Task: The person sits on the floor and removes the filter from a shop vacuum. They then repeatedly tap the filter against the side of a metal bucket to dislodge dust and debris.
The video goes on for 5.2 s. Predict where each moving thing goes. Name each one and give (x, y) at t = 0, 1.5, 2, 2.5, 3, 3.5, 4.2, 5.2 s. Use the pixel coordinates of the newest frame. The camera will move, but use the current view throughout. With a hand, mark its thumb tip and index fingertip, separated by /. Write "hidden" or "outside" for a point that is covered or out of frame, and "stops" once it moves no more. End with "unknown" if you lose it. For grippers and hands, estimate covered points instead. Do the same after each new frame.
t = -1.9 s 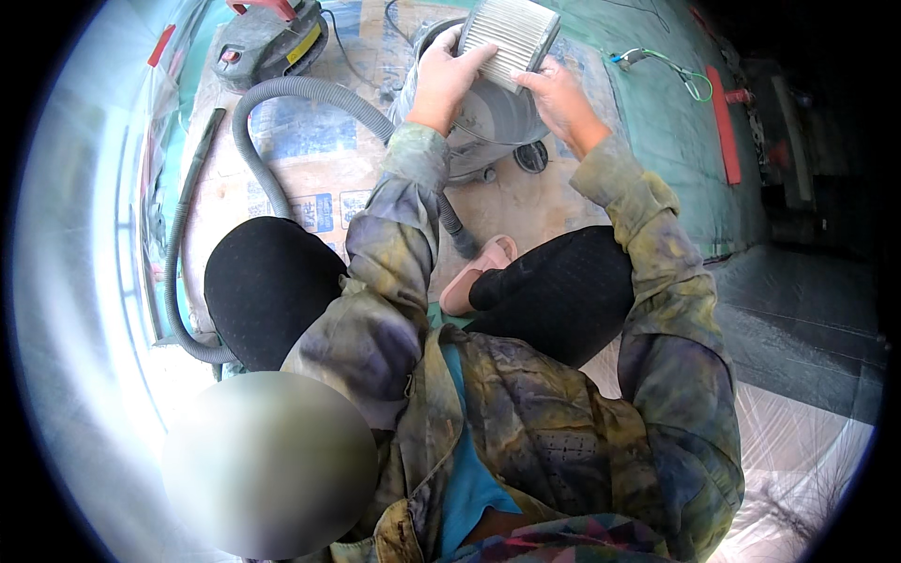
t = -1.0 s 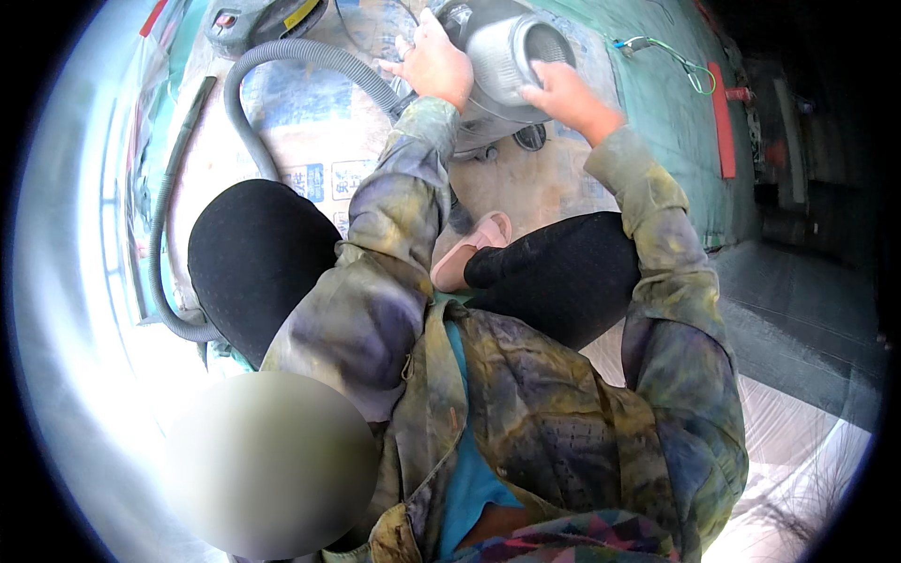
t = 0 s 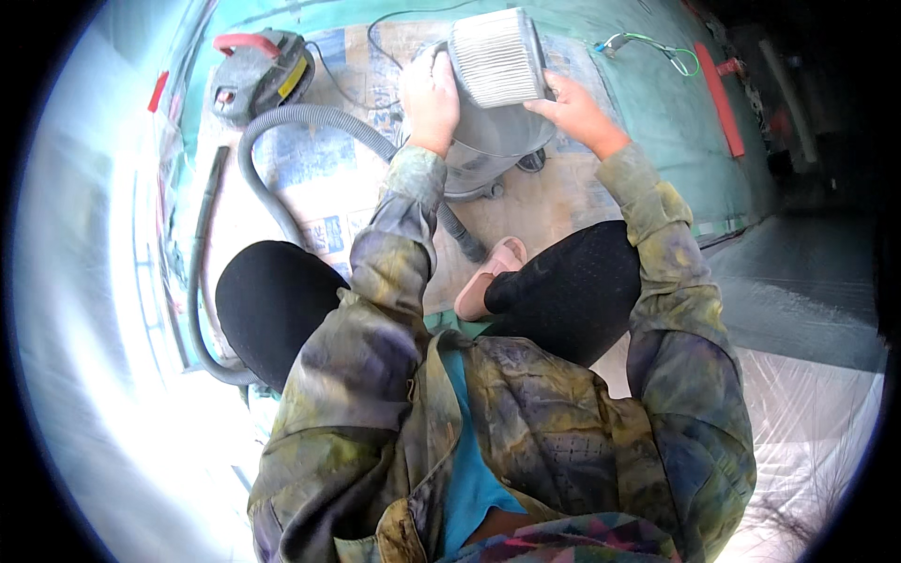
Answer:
white pleated cylindrical vacuum filter: (496, 58) (502, 77) (505, 79) (509, 71) (498, 74) (498, 96) stops
left hand: (444, 65)/(431, 47) (494, 87)/(484, 66) (489, 91)/(486, 67) (469, 81)/(460, 74) (488, 81)/(481, 59) (486, 87)/(486, 77) (494, 89)/(491, 81) (497, 93)/(493, 75)
right hand: (528, 105)/(521, 80) (523, 82)/(514, 69) (523, 87)/(514, 69) (508, 88)/(515, 69) (515, 83)/(507, 70) (513, 94)/(508, 85) (513, 83)/(521, 59) (517, 77)/(513, 76)

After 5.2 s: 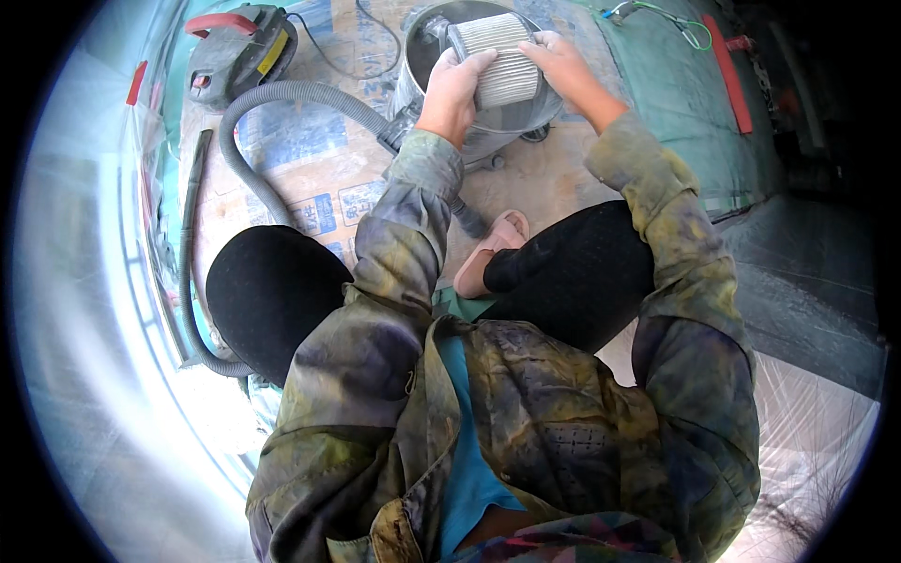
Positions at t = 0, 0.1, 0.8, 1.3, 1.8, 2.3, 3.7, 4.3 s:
white pleated cylindrical vacuum filter: (497, 61) (502, 60) (501, 77) (504, 87) (487, 97) (512, 110) (504, 93) (511, 84)
left hand: (500, 61)/(495, 41) (501, 61)/(497, 42) (494, 61)/(496, 55) (510, 83)/(502, 66) (479, 65)/(489, 67) (500, 75)/(505, 80) (484, 77)/(492, 73) (499, 79)/(498, 68)
right hand: (523, 44)/(518, 42) (527, 44)/(520, 43) (515, 67)/(515, 56) (518, 54)/(511, 68) (490, 101)/(485, 79) (492, 61)/(495, 60) (536, 85)/(526, 83) (530, 84)/(530, 73)

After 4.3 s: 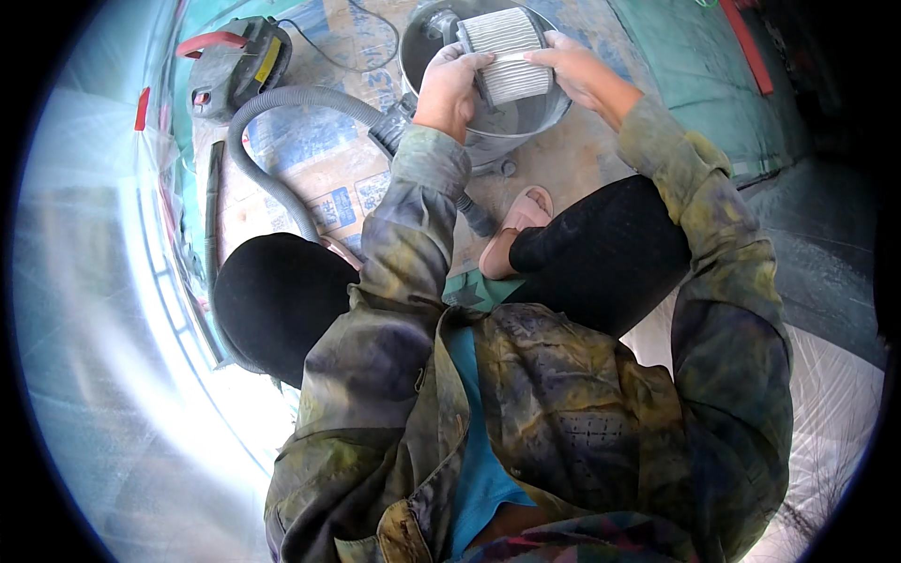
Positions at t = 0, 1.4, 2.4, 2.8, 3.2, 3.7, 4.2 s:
white pleated cylindrical vacuum filter: (505, 56) (498, 88) (497, 82) (498, 77) (492, 76) (485, 75) (494, 74)
left hand: (491, 52)/(489, 42) (490, 69)/(495, 65) (493, 70)/(490, 66) (496, 83)/(494, 62) (487, 73)/(481, 56) (495, 74)/(465, 65) (495, 75)/(480, 58)
right hand: (524, 53)/(524, 43) (505, 67)/(496, 77) (509, 70)/(495, 67) (507, 62)/(503, 59) (522, 54)/(533, 23) (510, 67)/(517, 60) (557, 42)/(558, 55)

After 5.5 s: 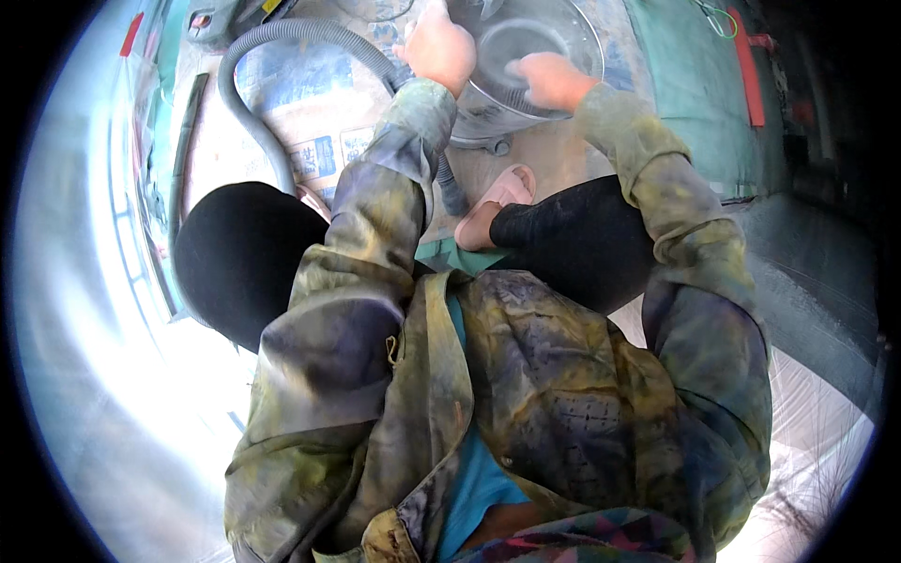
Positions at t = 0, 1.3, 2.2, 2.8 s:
white pleated cylindrical vacuum filter: (518, 63) (556, 26) (590, 34) (572, 34)
left hand: (449, 23)/outside (479, 31)/(475, 14) (545, 32)/(539, 3) (486, 31)/(474, 6)
right hand: (524, 87)/(516, 72) (590, 72)/(582, 38) (612, 41)/(600, 28) (595, 81)/(594, 58)

